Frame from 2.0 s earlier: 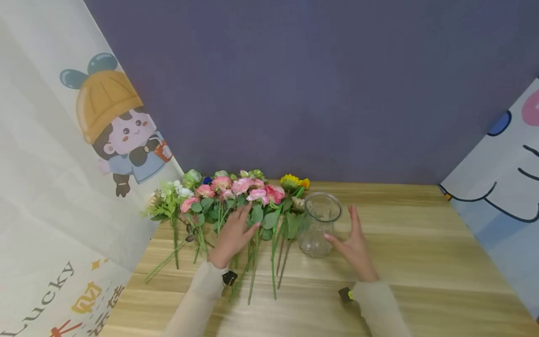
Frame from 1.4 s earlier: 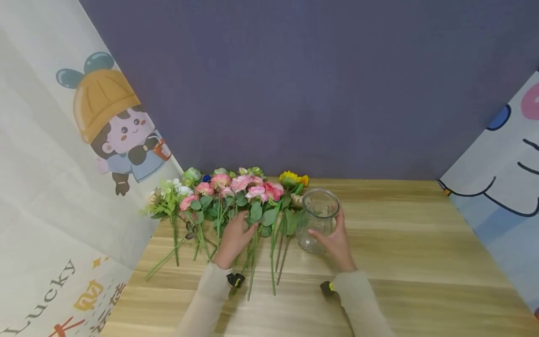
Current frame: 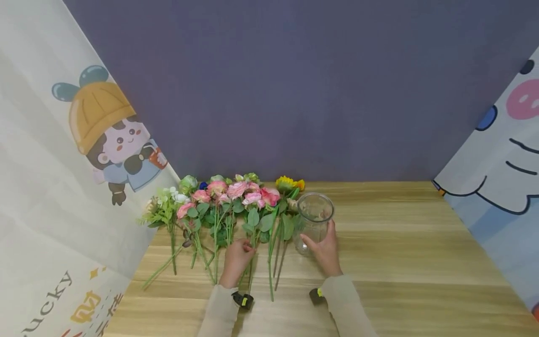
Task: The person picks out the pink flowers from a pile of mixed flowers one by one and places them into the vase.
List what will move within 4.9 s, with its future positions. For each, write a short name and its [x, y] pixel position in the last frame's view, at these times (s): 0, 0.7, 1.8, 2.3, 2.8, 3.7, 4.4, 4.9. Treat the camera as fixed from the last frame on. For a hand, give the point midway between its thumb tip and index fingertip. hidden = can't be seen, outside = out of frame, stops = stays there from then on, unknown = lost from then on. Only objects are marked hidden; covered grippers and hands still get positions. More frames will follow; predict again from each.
pale pink peony sprig with bud: [252, 211] [251, 211] [240, 205] [237, 203] [239, 197] [296, 200] [311, 201] [323, 199]
left hand: [255, 249] [254, 254] [248, 246] [247, 244] [254, 241] [293, 249] [303, 249] [307, 250]
right hand: [315, 225] [315, 226] [323, 228] [343, 236] [325, 242] [303, 238] [305, 242] [308, 242]

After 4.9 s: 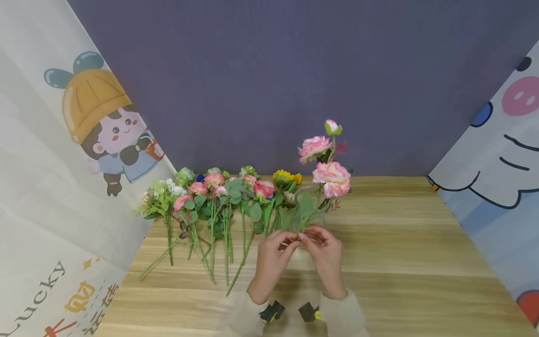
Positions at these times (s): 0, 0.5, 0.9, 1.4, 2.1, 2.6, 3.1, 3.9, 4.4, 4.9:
pale pink peony sprig with bud: [320, 192] [321, 189] [335, 184] [347, 176] [368, 162] [376, 156] [382, 142] [390, 128] [392, 126] [382, 136]
left hand: [303, 242] [303, 243] [290, 239] [268, 236] [249, 237] [242, 239] [238, 240] stops
right hand: [305, 233] [309, 232] [320, 225] [332, 217] [350, 201] [356, 194] [361, 181] [367, 167] [367, 164] [358, 172]

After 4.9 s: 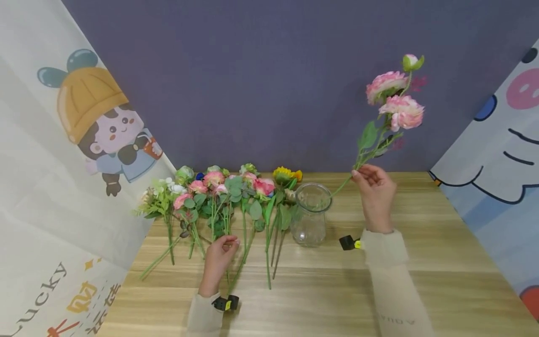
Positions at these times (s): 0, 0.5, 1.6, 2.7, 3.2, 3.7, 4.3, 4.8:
pale pink peony sprig with bud: [384, 132] [364, 138] [344, 151] [333, 158] [328, 165] stops
large coral-pink rose: [256, 212] [256, 212] [256, 212] [256, 212] [256, 212] [256, 211] [254, 208] [252, 200]
left hand: [238, 242] [240, 243] [252, 241] [252, 243] [253, 244] [253, 246] [251, 243] [250, 238]
right hand: [359, 169] [348, 177] [336, 188] [327, 194] [326, 194] [330, 192] [347, 206] [344, 218]

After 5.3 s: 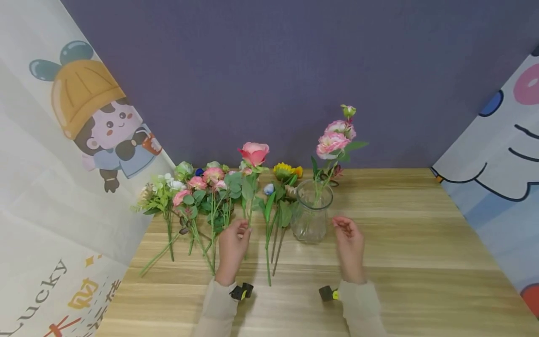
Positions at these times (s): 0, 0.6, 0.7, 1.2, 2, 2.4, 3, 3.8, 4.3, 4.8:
large coral-pink rose: [249, 188] [261, 188] [267, 189] [282, 192] [308, 200] [312, 201] [339, 191] [375, 173] [395, 165] [406, 159]
left hand: [252, 226] [263, 227] [265, 228] [275, 230] [292, 235] [295, 236] [280, 233] [251, 230] [243, 231] [235, 229]
right hand: [338, 223] [324, 230] [320, 230] [294, 232] [293, 232] [296, 231] [319, 222] [348, 204] [365, 192] [376, 185]

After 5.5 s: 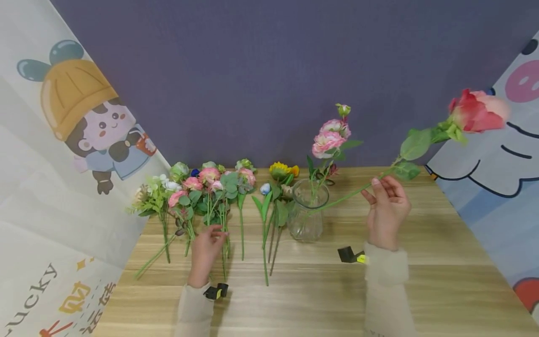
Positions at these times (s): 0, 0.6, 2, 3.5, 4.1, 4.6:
large coral-pink rose: [413, 151] [422, 149] [388, 156] [356, 164] [348, 168] [344, 167]
left hand: [225, 231] [223, 232] [210, 232] [211, 236] stops
right hand: [381, 177] [387, 174] [357, 182] [337, 190] [332, 194] [330, 194]

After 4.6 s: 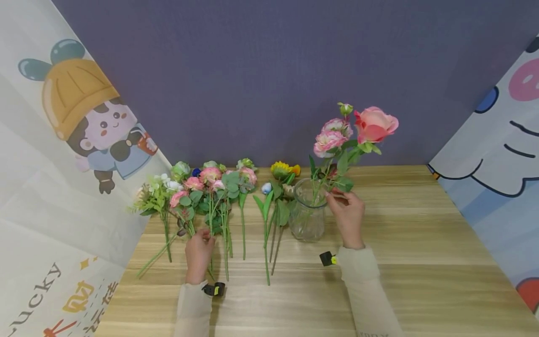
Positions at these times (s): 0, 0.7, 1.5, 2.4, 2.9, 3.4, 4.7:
salmon-pink peony sprig with bud: [212, 194] [212, 194] [213, 195] [218, 193] [220, 189] [219, 185] [241, 178]
left hand: [212, 236] [212, 238] [214, 240] [218, 240] [220, 237] [221, 234] [247, 233]
right hand: [332, 193] [333, 192] [343, 200] [343, 217] [341, 222] [340, 224] [317, 227]

